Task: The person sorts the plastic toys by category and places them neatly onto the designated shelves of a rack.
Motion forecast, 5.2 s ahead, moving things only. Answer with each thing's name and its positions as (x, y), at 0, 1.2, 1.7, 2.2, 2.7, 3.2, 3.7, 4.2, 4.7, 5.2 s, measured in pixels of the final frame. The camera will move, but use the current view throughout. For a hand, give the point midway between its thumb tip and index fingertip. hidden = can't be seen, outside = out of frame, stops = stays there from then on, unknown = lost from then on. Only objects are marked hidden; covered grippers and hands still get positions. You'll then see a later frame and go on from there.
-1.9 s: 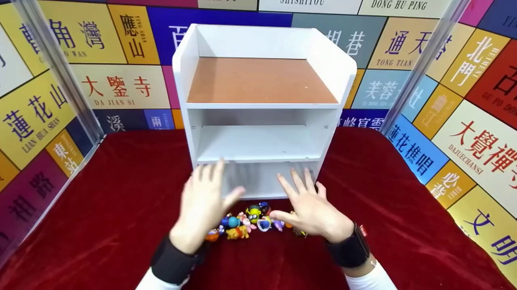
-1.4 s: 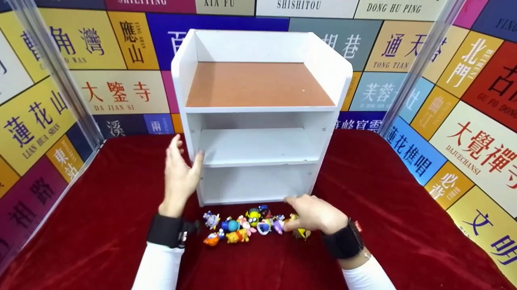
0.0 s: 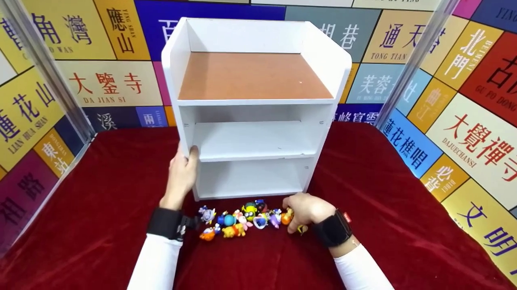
Winnie the Pooh figure: (234, 230) (234, 230) (234, 230) (229, 234) (240, 240) (257, 203) (269, 189) (269, 183) (273, 180) (283, 178)
right hand: (293, 216) (288, 213) (243, 218) (240, 235) (245, 236) (257, 200) (267, 185) (272, 179) (273, 176) (286, 173)

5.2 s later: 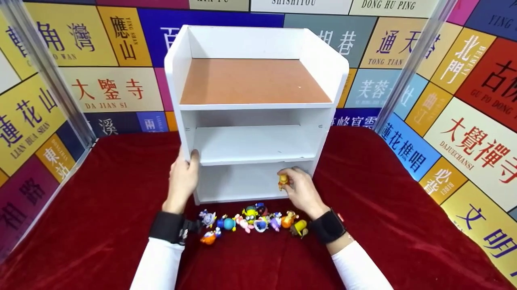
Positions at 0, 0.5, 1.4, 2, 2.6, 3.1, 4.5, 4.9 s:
right hand: (286, 176) (291, 176) (292, 178) (292, 179) (293, 178) (295, 172) (292, 221) (293, 209)

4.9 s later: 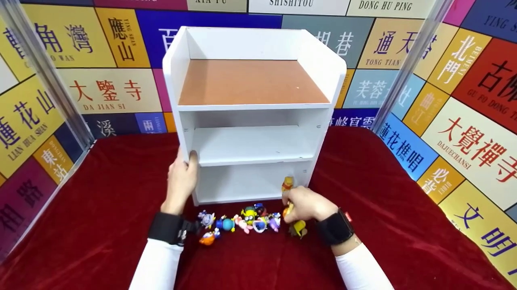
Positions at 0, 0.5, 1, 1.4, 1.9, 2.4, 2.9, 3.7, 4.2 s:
orange Tigger figure: (288, 210) (282, 197) (277, 192) (279, 184) (279, 183) (273, 180) (275, 184) stops
right hand: (292, 209) (285, 199) (280, 183) (283, 178) (284, 177) (277, 174) (278, 177) (281, 180) (281, 181)

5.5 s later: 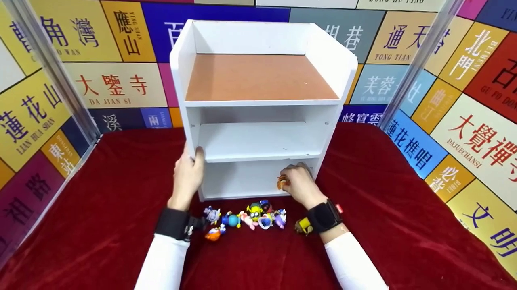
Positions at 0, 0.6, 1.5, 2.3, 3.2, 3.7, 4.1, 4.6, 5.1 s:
right hand: (288, 179) (281, 177) (269, 188) (251, 218) (251, 217) (254, 220) (253, 223) (255, 228) (253, 216)

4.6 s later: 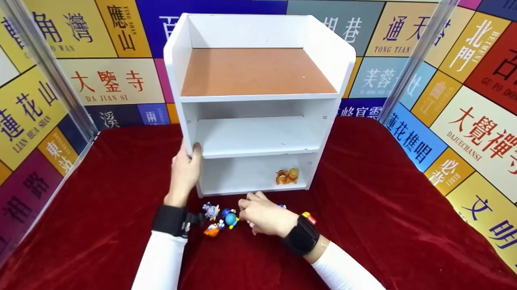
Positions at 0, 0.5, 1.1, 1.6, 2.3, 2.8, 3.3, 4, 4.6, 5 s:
pink Piglet figure: (251, 224) (248, 212) (257, 183) (262, 175) (269, 175) stops
right hand: (255, 223) (252, 211) (256, 178) (264, 172) (272, 172) stops

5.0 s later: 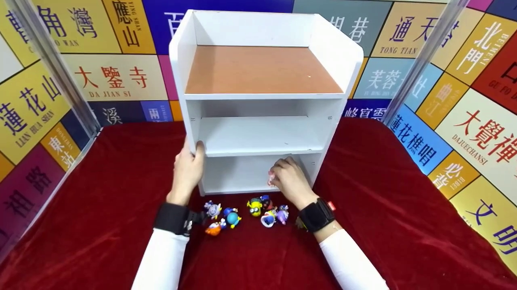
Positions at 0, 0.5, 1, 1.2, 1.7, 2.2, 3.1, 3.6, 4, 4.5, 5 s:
yellow and green Minion figure: (255, 207) (255, 207) (255, 207) (255, 207) (255, 207) (254, 212) (252, 212) (257, 195) (265, 179) (276, 162) (285, 154)
right hand: (275, 175) (276, 174) (279, 171) (272, 178) (258, 208) (257, 210) (253, 208) (254, 192) (260, 175) (276, 159) (285, 152)

